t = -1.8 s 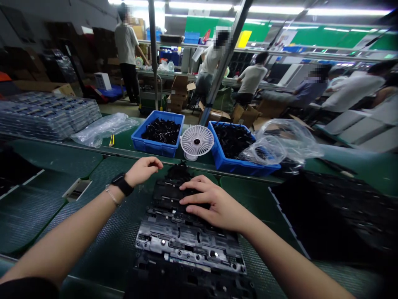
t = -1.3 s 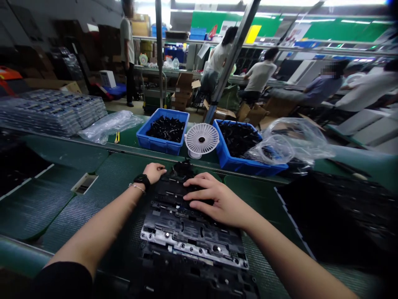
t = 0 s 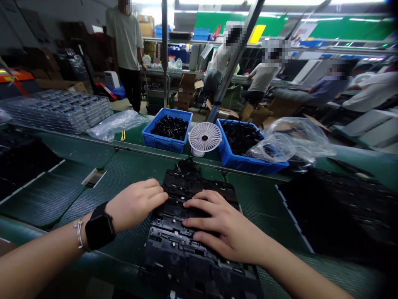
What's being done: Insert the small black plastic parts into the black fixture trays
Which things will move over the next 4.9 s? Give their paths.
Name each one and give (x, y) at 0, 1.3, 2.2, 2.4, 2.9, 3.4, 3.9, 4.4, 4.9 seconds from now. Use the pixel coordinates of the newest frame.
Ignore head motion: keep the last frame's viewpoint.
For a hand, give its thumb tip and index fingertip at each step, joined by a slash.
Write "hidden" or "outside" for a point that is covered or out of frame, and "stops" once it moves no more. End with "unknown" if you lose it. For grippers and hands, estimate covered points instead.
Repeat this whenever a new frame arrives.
small black plastic part: hidden (172, 166) (164, 221) (164, 221) hidden hidden hidden hidden hidden
small black plastic part: hidden hidden hidden hidden hidden hidden (157, 225) (163, 242) (164, 242)
left hand: (162, 202)/(168, 202) (172, 172)/(171, 170) (157, 229)/(164, 228) (156, 242)/(165, 228) (147, 184)/(159, 186) unknown
right hand: (197, 236)/(183, 225) (201, 235)/(188, 225) (197, 237)/(185, 228) (196, 236)/(184, 227) (196, 236)/(185, 228) (196, 244)/(184, 229) outside/(177, 291) outside/(183, 291) outside/(187, 289)

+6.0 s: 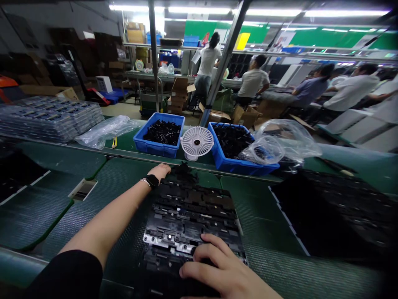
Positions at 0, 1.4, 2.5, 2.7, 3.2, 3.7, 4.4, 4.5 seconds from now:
small black plastic part: hidden hidden hidden hidden (205, 178) (213, 171) (230, 188) (231, 194)
right hand: outside/(178, 281) outside outside outside (209, 175)/(211, 180) (213, 169)/(214, 170) (241, 192)/(235, 192) (238, 196)/(233, 197)

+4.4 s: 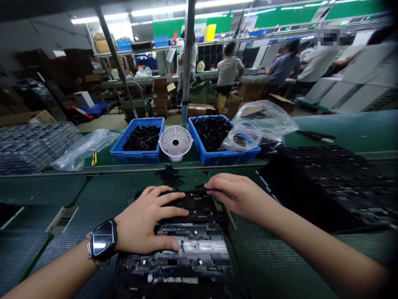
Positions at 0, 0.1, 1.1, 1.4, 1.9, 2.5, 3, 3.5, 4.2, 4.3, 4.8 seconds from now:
small black plastic part: hidden hidden hidden hidden hidden (207, 182) (214, 214) hidden hidden hidden hidden
left hand: (179, 253)/(189, 215) (179, 253)/(189, 215) (181, 250)/(189, 214) (180, 250)/(188, 215) (179, 248)/(188, 215) (178, 248)/(189, 216) (178, 246)/(189, 216) (178, 245)/(188, 215) (177, 250)/(192, 216) (178, 261)/(194, 215) outside/(202, 277)
right hand: (213, 191)/(207, 192) (211, 195)/(206, 197) (179, 178)/(173, 178) (180, 179)/(174, 179) (188, 184)/(183, 184) (213, 189)/(208, 181) (223, 217)/(212, 220) (205, 182)/(198, 184) (186, 190)/(183, 187) (186, 189)/(185, 187) (224, 191)/(216, 186)

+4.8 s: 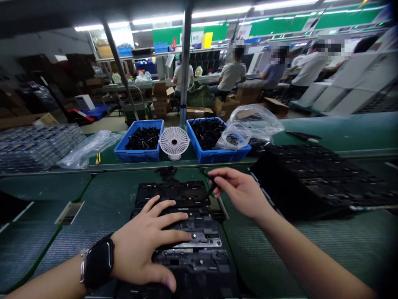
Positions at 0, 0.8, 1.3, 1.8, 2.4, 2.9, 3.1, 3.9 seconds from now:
small black plastic part: hidden hidden (172, 173) (193, 165) (204, 228) hidden hidden hidden
right hand: (214, 177)/(208, 175) (196, 167)/(193, 167) (175, 177)/(173, 178) (195, 166)/(192, 160) (220, 240)/(203, 245) (190, 185)/(184, 178) (186, 189)/(182, 185) (203, 178)/(203, 176)

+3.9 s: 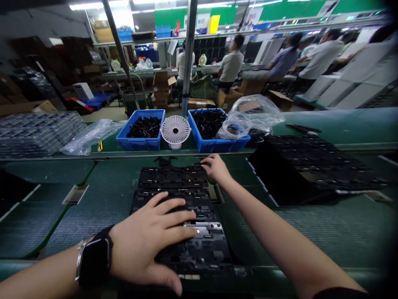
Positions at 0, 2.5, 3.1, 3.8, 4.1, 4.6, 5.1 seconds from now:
small black plastic part: hidden hidden (187, 162) (217, 256) (211, 251) hidden hidden
right hand: (203, 165)/(203, 163) (184, 158)/(188, 161) (186, 160)/(190, 160) (233, 271)/(216, 270) (226, 267)/(212, 272) (239, 277)/(215, 258) (242, 281)/(217, 257)

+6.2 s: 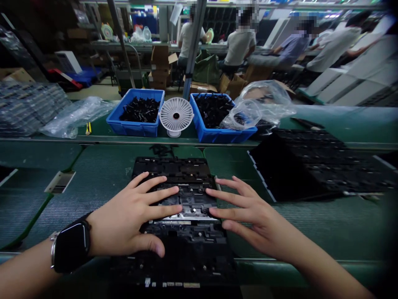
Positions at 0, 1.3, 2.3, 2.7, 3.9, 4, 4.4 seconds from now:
left hand: (163, 256)/(183, 208) (172, 200)/(185, 173) (156, 195)/(165, 168) (137, 190)/(147, 171) (126, 231)/(138, 195) (123, 241)/(137, 205) (115, 239)/(130, 209)
right hand: (224, 225)/(209, 212) (210, 181)/(200, 174) (190, 181)/(181, 172) (165, 187)/(154, 174) (161, 219)/(147, 203) (160, 228)/(145, 213) (170, 226)/(153, 213)

